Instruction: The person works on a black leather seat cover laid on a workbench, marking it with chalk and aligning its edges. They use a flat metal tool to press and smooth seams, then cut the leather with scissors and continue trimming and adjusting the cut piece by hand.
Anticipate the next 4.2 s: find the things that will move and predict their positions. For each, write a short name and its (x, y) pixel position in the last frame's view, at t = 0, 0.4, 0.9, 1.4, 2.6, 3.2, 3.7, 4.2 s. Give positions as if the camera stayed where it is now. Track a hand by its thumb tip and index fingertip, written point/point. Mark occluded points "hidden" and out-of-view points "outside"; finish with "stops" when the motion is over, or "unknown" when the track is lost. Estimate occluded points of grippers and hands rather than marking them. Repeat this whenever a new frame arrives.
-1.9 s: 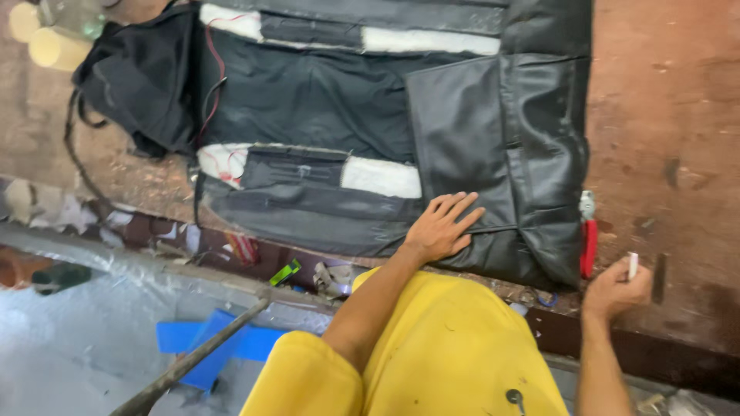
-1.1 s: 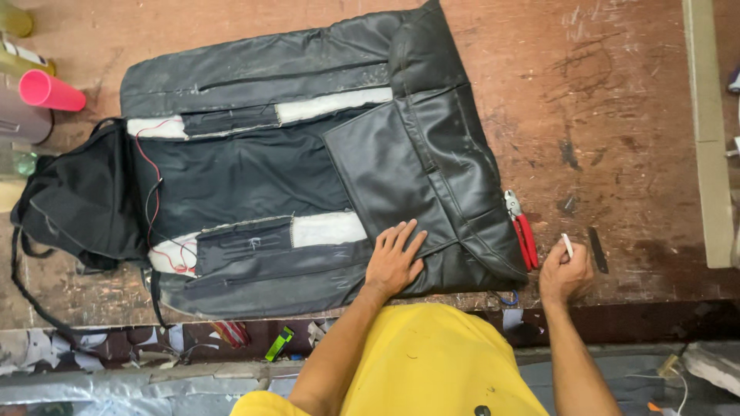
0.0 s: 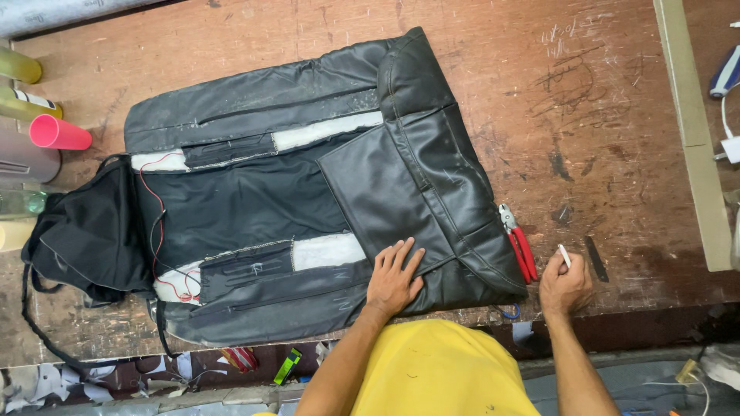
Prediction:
black leather seat cover: (318, 196) (318, 196) (318, 196) (318, 196) (327, 196) (358, 189) (352, 190) (349, 187)
white chalk pencil: (565, 257) (566, 256) (565, 256) (566, 257) (573, 259) (583, 261) (591, 262) (584, 258)
left hand: (422, 276)/(425, 245) (423, 276)/(425, 245) (421, 277)/(424, 246) (422, 277)/(424, 246) (482, 224)/(482, 217) (658, 245)/(678, 222) (430, 234)/(430, 225) (414, 244)/(414, 230)
right hand: (560, 238)/(562, 249) (560, 237)/(563, 247) (561, 240)/(565, 248) (560, 238)/(564, 246) (568, 236)/(569, 245) (603, 241)/(612, 239) (591, 244)/(588, 242) (581, 240)/(583, 240)

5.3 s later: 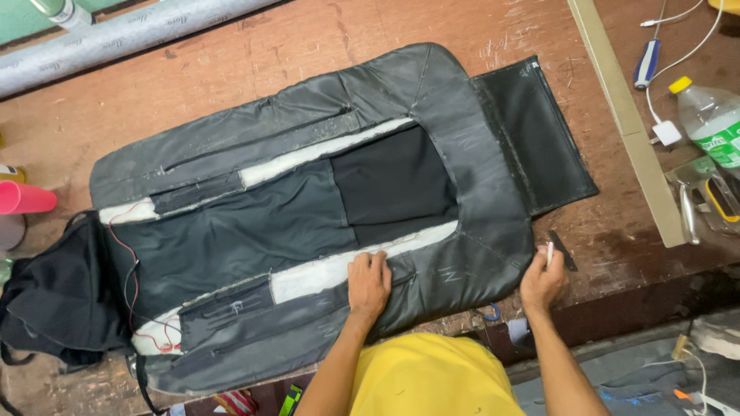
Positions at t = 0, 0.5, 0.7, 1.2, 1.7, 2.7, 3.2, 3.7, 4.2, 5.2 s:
black leather seat cover: (321, 216) (321, 216) (339, 201) (368, 193) (375, 189) (370, 192) (371, 187) (333, 183) (365, 175) (376, 164)
white chalk pencil: (549, 254) (498, 91) (457, 39) (450, 111) (456, 120) (456, 121) (457, 117) (464, 115) (459, 109) (562, 118)
left hand: (387, 262)/(385, 250) (388, 156)/(386, 147) (405, 76)/(403, 54) (402, 100)/(407, 83) (405, 110)/(403, 103) (405, 114)/(402, 103) (408, 108)/(404, 94) (403, 94)/(400, 59) (399, 90)/(400, 63) (406, 92)/(402, 69)
right hand: (544, 238)/(544, 236) (479, 79)/(490, 66) (436, 33)/(449, 19) (441, 112)/(444, 103) (445, 123)/(448, 107) (445, 125)/(447, 106) (444, 120)/(449, 99) (447, 119)/(465, 75) (444, 116)/(464, 72) (538, 114)/(564, 107)

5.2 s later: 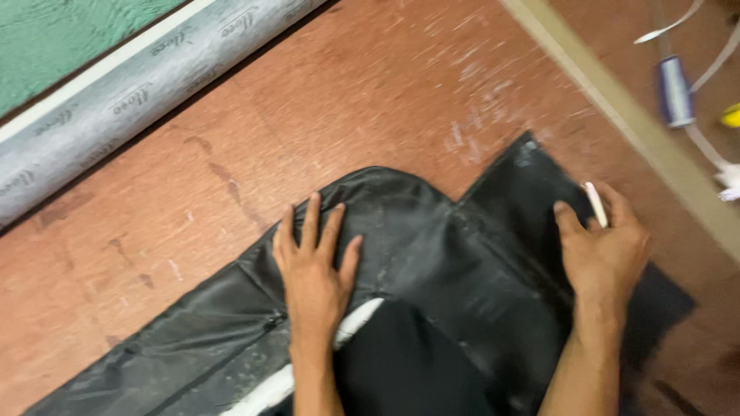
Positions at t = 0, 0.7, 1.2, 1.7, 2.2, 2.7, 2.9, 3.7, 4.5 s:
black leather seat cover: (347, 335) (273, 389) outside outside outside outside outside outside outside
white chalk pencil: (597, 205) outside outside outside outside outside (574, 279) (537, 254) (553, 258)
left hand: (358, 240)/(338, 208) (341, 233)/(330, 211) (286, 343)/(284, 308) (324, 343)/(315, 340) (314, 341)/(300, 367) (250, 369)/(263, 360) (274, 351)/(274, 354) (294, 345)/(289, 356) (288, 350)/(282, 364)
right hand: (557, 205)/(589, 185) outside outside outside outside outside/(421, 413) (552, 316)/(554, 296) (547, 269)/(531, 245) (549, 261)/(544, 240)

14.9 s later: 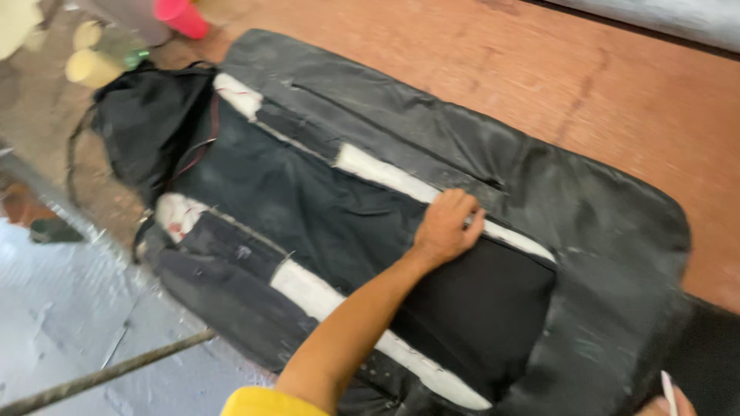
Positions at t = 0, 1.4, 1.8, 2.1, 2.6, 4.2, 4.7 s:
black leather seat cover: (399, 237) (399, 237) (396, 251) (401, 260) (406, 262) (458, 275) (415, 254)
white chalk pencil: (668, 393) (731, 369) outside outside outside (693, 342) (693, 342)
right hand: (668, 391)/(672, 382) outside outside outside (734, 363)/outside outside unknown

